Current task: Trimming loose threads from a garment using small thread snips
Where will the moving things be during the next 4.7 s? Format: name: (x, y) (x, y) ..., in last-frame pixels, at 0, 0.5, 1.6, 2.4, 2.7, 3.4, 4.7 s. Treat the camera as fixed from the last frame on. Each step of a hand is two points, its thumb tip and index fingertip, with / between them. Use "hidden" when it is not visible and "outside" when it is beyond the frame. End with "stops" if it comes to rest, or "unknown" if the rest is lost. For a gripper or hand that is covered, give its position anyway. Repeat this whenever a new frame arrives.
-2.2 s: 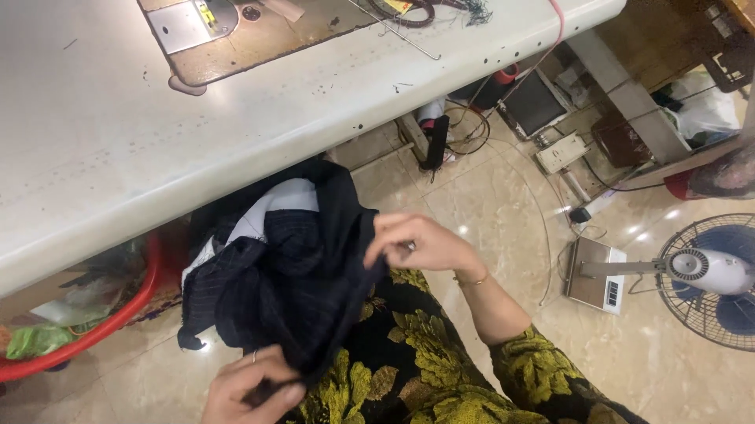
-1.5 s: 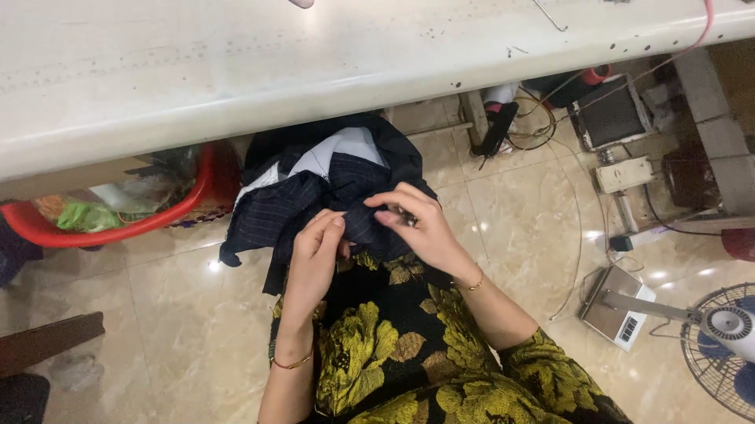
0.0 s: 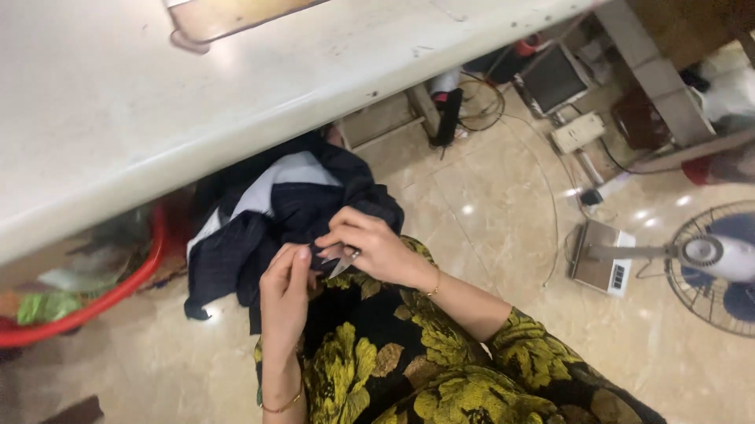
navy pinstriped garment: (289, 218) (292, 217) (275, 226) (272, 228) (273, 228) (277, 232) (284, 228)
small metal thread snips: (346, 259) (353, 259) (366, 231) (357, 241) (358, 247) (369, 257) (380, 255)
left hand: (305, 248)/(315, 274) (309, 252)/(317, 255) (300, 242)/(315, 238) (306, 244)/(324, 245) (308, 244)/(328, 250) (312, 260)/(322, 282) (249, 265)/(246, 260)
right hand: (325, 250)/(318, 243) (356, 236)/(339, 238) (338, 228)/(332, 224) (327, 233)/(330, 236) (332, 237)/(338, 245) (346, 259)/(349, 263) (346, 248)/(341, 242)

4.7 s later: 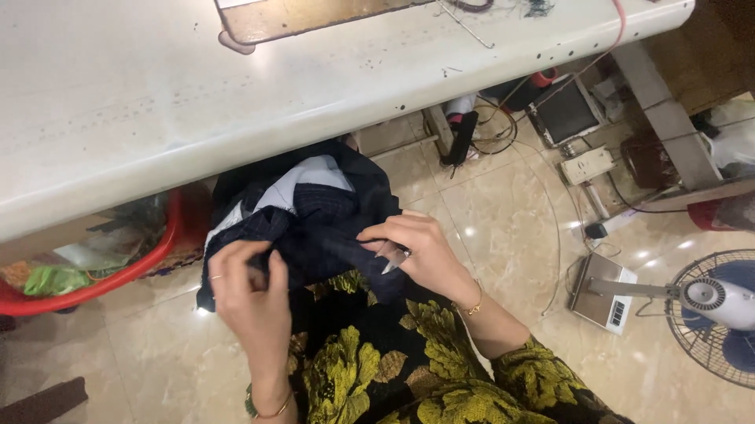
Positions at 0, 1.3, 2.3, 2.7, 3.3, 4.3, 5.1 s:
navy pinstriped garment: (307, 221) (286, 224) (281, 225) (292, 218) (299, 220) stops
small metal thread snips: (396, 257) (354, 237) (369, 223) (359, 248) (361, 239) (370, 230) (374, 243)
left hand: (269, 253)/(268, 248) (299, 239)/(328, 234) (304, 242)/(340, 244) (318, 240)/(347, 243) (315, 244)/(349, 247) (312, 242)/(346, 245) (324, 250)/(321, 233)
right hand: (364, 246)/(360, 240) (359, 236)/(351, 255) (344, 231)/(339, 219) (339, 229)/(333, 231) (336, 238)/(333, 219) (343, 222)/(344, 222) (351, 237)/(354, 247)

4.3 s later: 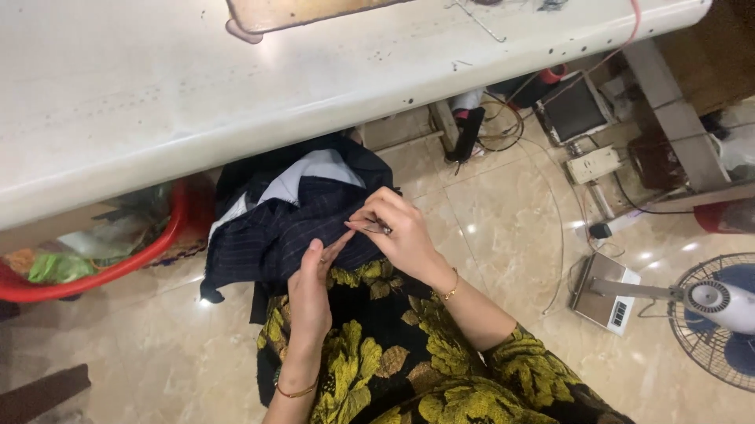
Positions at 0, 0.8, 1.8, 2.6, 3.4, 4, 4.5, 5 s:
small metal thread snips: (377, 227) (381, 241) (391, 246) (431, 192) (370, 247) stops
left hand: (319, 238)/(353, 242) (330, 247)/(327, 229) (354, 252)/(352, 251) (344, 241)/(352, 241) (328, 238)/(346, 230) (328, 237)/(347, 235) stops
right hand: (350, 219)/(351, 219) (358, 235)/(361, 244) (365, 243)/(357, 229) (413, 201)/(422, 177) (359, 246)/(375, 275) (370, 241)/(363, 262) (363, 245)/(363, 269) (370, 246)/(354, 226)

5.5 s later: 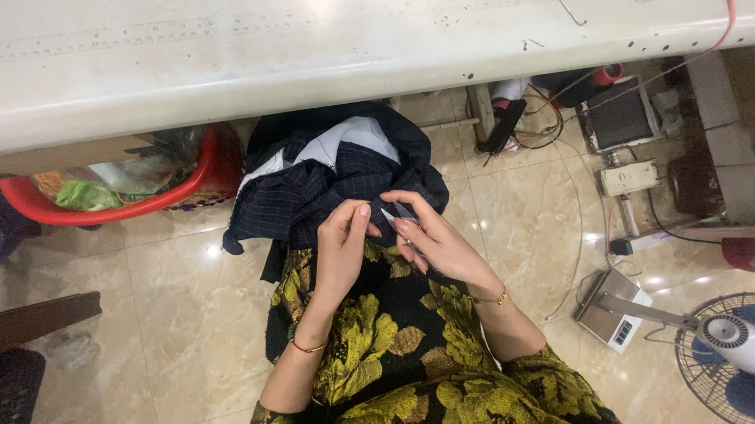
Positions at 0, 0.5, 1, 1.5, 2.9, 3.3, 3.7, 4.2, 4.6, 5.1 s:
small metal thread snips: (403, 221) (402, 222) (402, 222) (416, 207) (418, 225) (429, 244) (438, 244) (437, 220) (424, 251) hidden
left hand: (362, 206)/(379, 210) (365, 207)/(384, 214) (364, 206)/(384, 215) (366, 207)/(384, 217) (375, 221)/(376, 245) (386, 240)/(381, 252) (407, 253)/(391, 256) (321, 214)/(322, 208) (396, 238)/(414, 260) (348, 215)/(369, 218)
right hand: (401, 220)/(385, 199) (399, 225)/(382, 201) (399, 226)/(383, 202) (413, 211)/(394, 192) (400, 211)/(401, 218) (409, 243)/(415, 243) (404, 255)/(393, 216) (413, 214)/(420, 212) (399, 228)/(397, 220) (437, 193)/(434, 189)

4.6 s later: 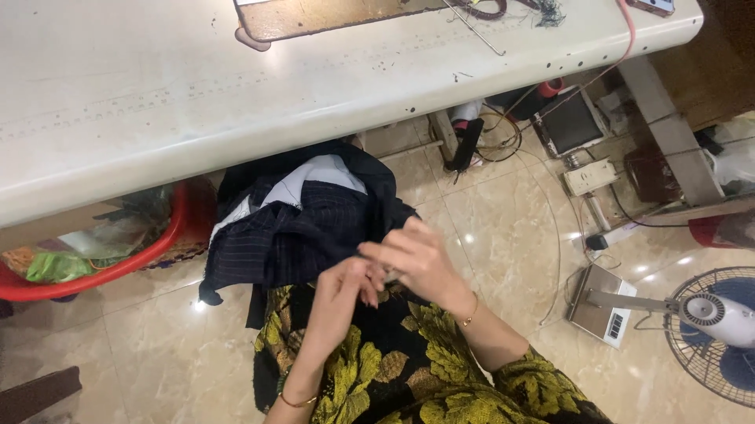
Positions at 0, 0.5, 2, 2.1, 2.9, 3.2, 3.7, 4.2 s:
small metal thread snips: (392, 271) hidden (378, 237) (378, 237) (381, 251) (393, 259) (419, 252) (394, 252)
left hand: (361, 263)/(383, 282) (314, 247)/(336, 247) (345, 240)/(357, 246) (342, 240)/(356, 250) (358, 245)/(363, 265) (351, 262)/(371, 270) (319, 257)/(345, 240) (366, 264)/(360, 262)
right hand: (366, 253)/(361, 246) (400, 215)/(396, 211) (350, 238)/(344, 221) (350, 237)/(345, 224) (358, 247)/(364, 255) (367, 254)/(374, 265) (423, 236)/(409, 253) (372, 244)/(361, 234)

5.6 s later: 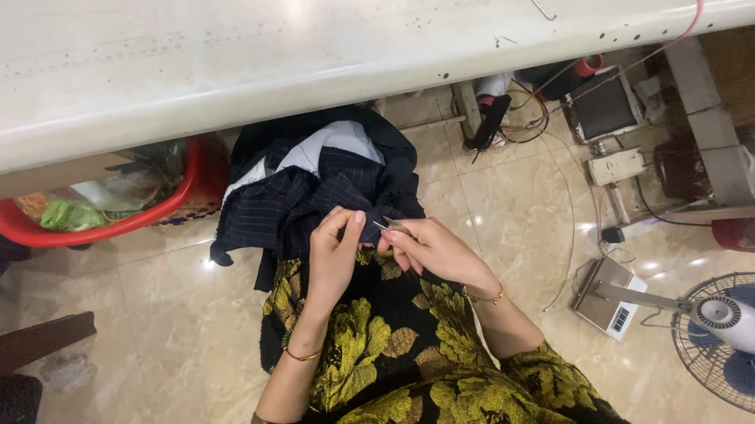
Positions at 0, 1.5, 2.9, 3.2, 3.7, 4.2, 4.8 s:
small metal thread snips: (396, 231) (413, 216) (394, 215) (405, 214) (397, 218) (402, 221) (413, 228)
left hand: (361, 211)/(373, 235) (365, 215)/(371, 241) (367, 217)/(377, 206) (366, 217)/(376, 206) (371, 214)/(380, 207) (366, 217)/(380, 212) (371, 219)/(386, 216)
right hand: (389, 232)/(385, 252) (396, 207)/(399, 208) (388, 227)/(396, 212) (394, 222)/(402, 211) (388, 227)/(398, 213) (396, 226)/(397, 220) (382, 235)/(387, 203)

